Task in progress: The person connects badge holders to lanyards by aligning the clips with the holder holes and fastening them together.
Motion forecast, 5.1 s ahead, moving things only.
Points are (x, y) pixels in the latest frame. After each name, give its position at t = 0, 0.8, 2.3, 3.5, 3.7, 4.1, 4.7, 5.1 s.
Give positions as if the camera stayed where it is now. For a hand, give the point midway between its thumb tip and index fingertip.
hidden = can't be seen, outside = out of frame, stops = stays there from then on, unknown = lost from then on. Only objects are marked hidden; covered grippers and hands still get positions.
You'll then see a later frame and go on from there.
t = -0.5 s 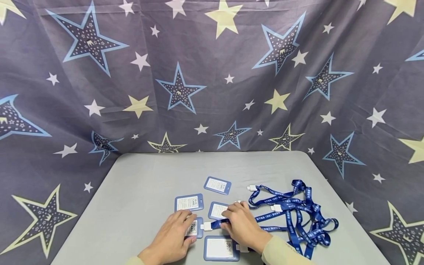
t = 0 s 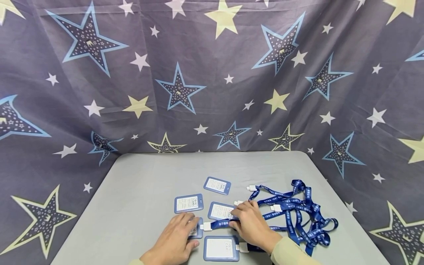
right hand: (224, 218) (241, 212) (269, 207) (271, 206) (273, 208) (273, 209) (270, 211) (267, 210)

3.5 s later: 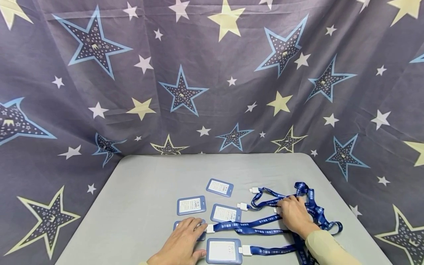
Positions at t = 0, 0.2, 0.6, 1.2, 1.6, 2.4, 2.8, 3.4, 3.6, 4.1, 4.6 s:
blue lanyard with white clip: (311, 211) (311, 211) (312, 211) (311, 211) (310, 211) (307, 210) (305, 210) (303, 210) stops
left hand: (202, 235) (202, 235) (202, 236) (202, 236) (202, 236) (201, 233) (201, 231) (202, 228) (202, 227) (204, 223) (206, 220)
right hand: (274, 209) (276, 210) (277, 211) (273, 213) (271, 213) (265, 213) (263, 215) (260, 216) (259, 216) (257, 218) (256, 219)

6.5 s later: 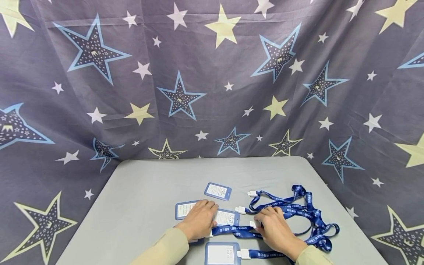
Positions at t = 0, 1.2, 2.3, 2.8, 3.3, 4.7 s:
right hand: (250, 224) (248, 223) (245, 221) (242, 221) stops

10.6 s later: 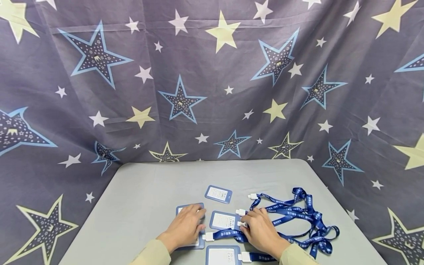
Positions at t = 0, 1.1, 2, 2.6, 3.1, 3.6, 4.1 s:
left hand: (200, 216) (195, 220) (193, 222) (192, 224) stops
right hand: (234, 224) (237, 216) (237, 211) (237, 212) (237, 211) (237, 215) (237, 215)

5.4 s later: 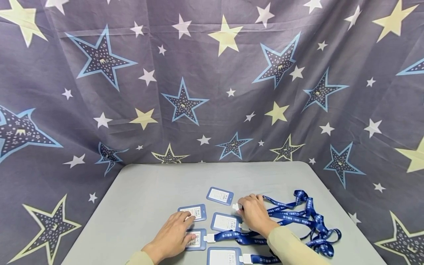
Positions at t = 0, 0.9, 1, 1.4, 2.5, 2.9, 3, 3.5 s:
blue lanyard with white clip: (282, 213) (279, 213) (279, 213) (277, 213) (274, 214) stops
left hand: (190, 224) (190, 220) (190, 219) (188, 217) (184, 214) (182, 213) unknown
right hand: (232, 208) (227, 207) (227, 207) (225, 207) (221, 208) (219, 208) stops

